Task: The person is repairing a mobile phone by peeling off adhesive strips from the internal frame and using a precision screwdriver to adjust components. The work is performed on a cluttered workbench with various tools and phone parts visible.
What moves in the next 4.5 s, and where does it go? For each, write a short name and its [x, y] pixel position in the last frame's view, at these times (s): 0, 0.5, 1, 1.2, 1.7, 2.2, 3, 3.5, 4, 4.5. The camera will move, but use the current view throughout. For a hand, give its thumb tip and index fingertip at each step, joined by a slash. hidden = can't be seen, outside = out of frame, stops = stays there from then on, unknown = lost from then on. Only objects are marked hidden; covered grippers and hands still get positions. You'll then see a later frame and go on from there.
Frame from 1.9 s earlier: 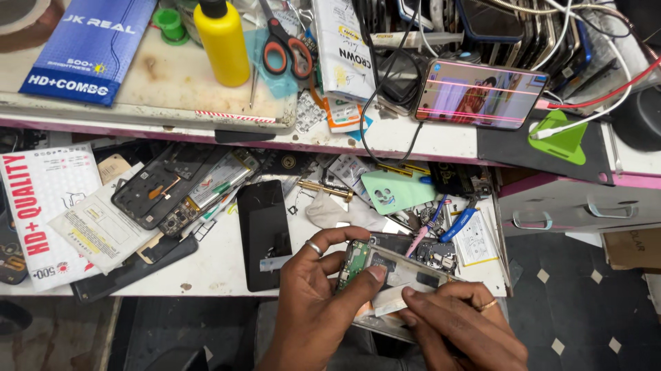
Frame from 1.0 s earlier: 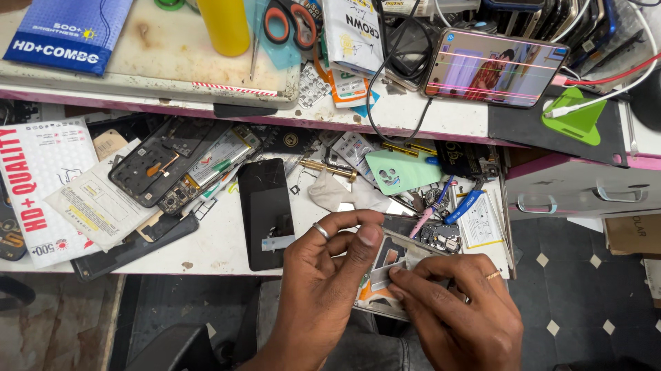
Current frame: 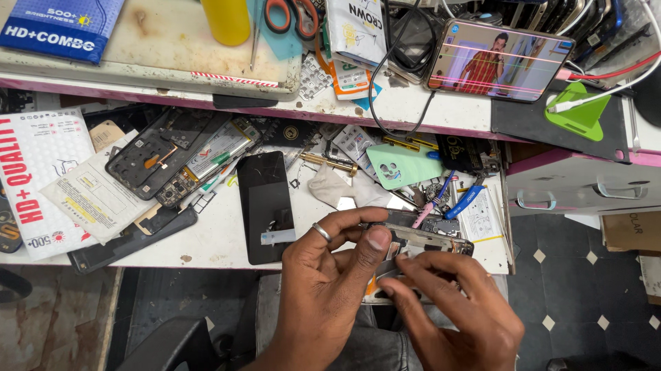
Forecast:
disassembled phone frame with orange flex cable: [415, 262] [413, 260] [417, 252] [418, 250] [414, 251] [417, 249] [418, 255] [420, 262] [420, 259] [404, 232]
small flat metal scraper blade: [388, 268] [391, 267] [396, 256] [399, 254] [394, 261] [397, 260] [399, 262] [396, 268] [409, 286] [434, 253]
left hand: [380, 238]/[385, 214] [381, 239]/[386, 218] [381, 240]/[388, 216] [380, 241]/[388, 217] [383, 238]/[389, 219] [379, 238]/[389, 218] [381, 244]/[388, 220] [376, 245]/[380, 228] [367, 234]/[377, 232] [372, 282]/[381, 241]
right hand: [386, 286]/[403, 257] [383, 290]/[405, 251] [390, 274]/[413, 238] [394, 270]/[418, 236] [388, 282]/[407, 239] [389, 278]/[425, 251] [390, 280]/[432, 247] [387, 279]/[421, 253] [433, 270]/[440, 257] [440, 259]/[448, 251]

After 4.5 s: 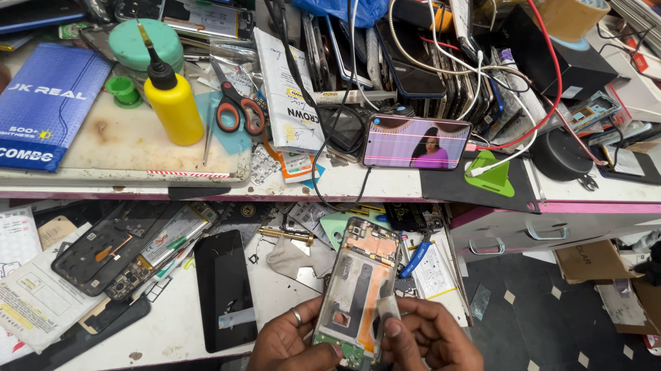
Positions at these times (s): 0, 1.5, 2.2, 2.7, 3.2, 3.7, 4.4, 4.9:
disassembled phone frame with orange flex cable: [357, 294] [339, 268] [333, 277] [335, 267] [334, 262] [333, 259] [343, 261] [333, 259]
small flat metal scraper blade: [388, 310] [368, 320] [362, 330] [372, 320] [374, 317] [377, 313] [373, 313] [369, 316]
left hand: [331, 349]/[339, 305] [345, 325]/[338, 294] [341, 328]/[326, 290] [347, 329]/[338, 285] [350, 332]/[341, 288] [347, 334]/[339, 285] [352, 335]/[347, 294] [348, 333]/[339, 289]
right hand: [393, 316]/[402, 306] [380, 329]/[386, 316] [376, 334]/[382, 327] [381, 331]/[389, 321] [382, 329]/[389, 319] [389, 326]/[394, 315] [385, 320]/[390, 306] [378, 325]/[383, 316]

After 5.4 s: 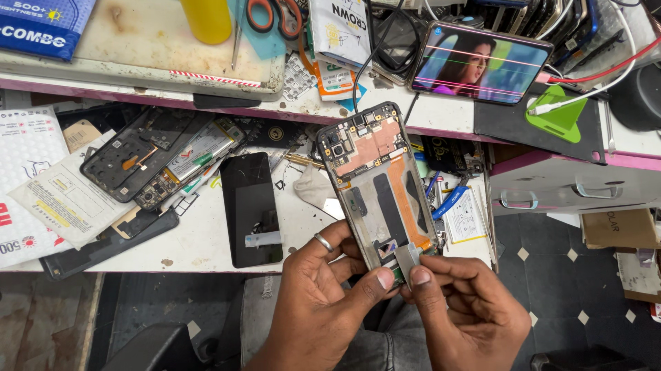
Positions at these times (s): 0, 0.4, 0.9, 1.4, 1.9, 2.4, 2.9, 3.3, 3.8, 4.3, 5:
right hand: [421, 269]/[427, 260] [423, 265]/[425, 259] [425, 264]/[426, 256] [426, 264]/[427, 255] [424, 266]/[428, 256] [419, 266]/[423, 256] [434, 264]/[438, 252] [424, 266]/[429, 255] [414, 269]/[419, 258] [420, 265]/[427, 255] [429, 263]/[435, 254]

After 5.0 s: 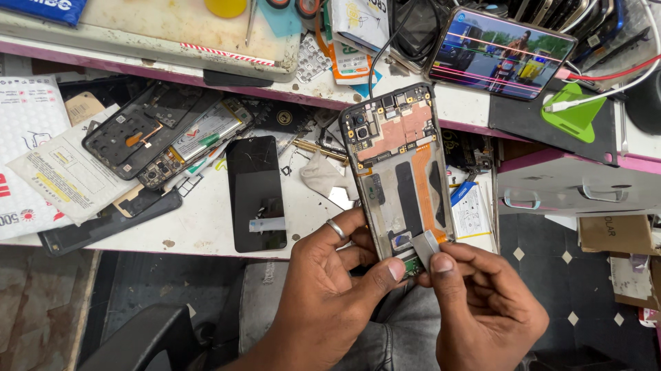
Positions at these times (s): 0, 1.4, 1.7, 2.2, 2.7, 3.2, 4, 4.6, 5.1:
disassembled phone frame with orange flex cable: [398, 178] [419, 189] [422, 199] [406, 205] [412, 191] [417, 211] [444, 228] [412, 245] [417, 247]
small flat metal scraper blade: [427, 247] hidden hidden hidden hidden [510, 228] hidden hidden hidden
left hand: [402, 264]/[398, 213] [401, 261]/[400, 222] [406, 254]/[409, 223] [387, 257]/[385, 219] [393, 260]/[393, 222] [395, 258]/[399, 226] [417, 286]/[422, 252] [392, 244]/[381, 211] [386, 231]/[386, 219]
right hand: [441, 257]/[447, 248] [408, 263]/[415, 236] [407, 261]/[414, 241] [404, 251]/[412, 245] [430, 234]/[437, 234] [519, 231]/[502, 241] [457, 250]/[456, 238] [440, 262]/[436, 256] [442, 261]/[437, 258]

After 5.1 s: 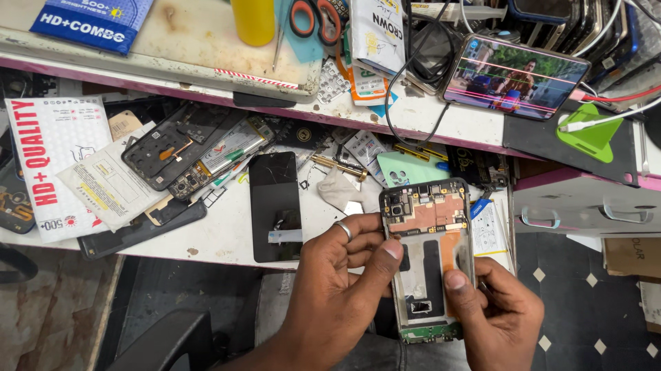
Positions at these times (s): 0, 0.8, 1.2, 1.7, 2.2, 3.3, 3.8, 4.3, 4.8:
disassembled phone frame with orange flex cable: [428, 260] [425, 264] [428, 263] [425, 262] [425, 268] [398, 271] [410, 269] [418, 265] [418, 263]
left hand: [397, 244]/[397, 231] [392, 243]/[393, 241] [395, 244]/[398, 241] [406, 265]/[400, 239] [398, 253]/[387, 226] [381, 246]/[372, 231] [386, 241]/[381, 225] [374, 232]/[369, 205] [392, 243]/[380, 215]
right hand: [453, 274]/[449, 270] [450, 281]/[455, 266] [453, 278]/[452, 271] [451, 274]/[445, 270] [447, 284]/[455, 276] [400, 301]/[403, 301] [419, 296]/[420, 295] [436, 276]/[425, 271] [432, 264]/[419, 256]

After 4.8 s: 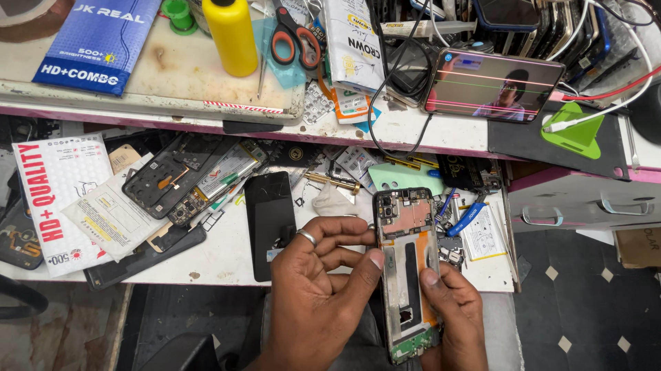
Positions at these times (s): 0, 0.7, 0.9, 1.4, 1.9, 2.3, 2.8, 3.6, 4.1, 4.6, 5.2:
disassembled phone frame with orange flex cable: [410, 274] [400, 275] [397, 271] [392, 265] [387, 264] [387, 265] [385, 267] [384, 265] stops
small flat metal scraper blade: hidden hidden hidden [424, 254] [502, 249] hidden hidden hidden hidden hidden hidden
left hand: [378, 258]/[366, 229] [383, 263]/[358, 219] [379, 263]/[353, 223] [376, 257]/[362, 247] [362, 245]/[358, 247] [363, 246]/[363, 247] stops
right hand: [428, 273]/[415, 265] [415, 285]/[415, 284] [407, 282]/[412, 280] [425, 271]/[415, 275] [498, 251]/[496, 230] [507, 241]/[510, 233] [508, 228]/[504, 217] [500, 240]/[489, 227] [503, 229]/[494, 218] [513, 240]/[506, 230] [520, 264]/[511, 252]

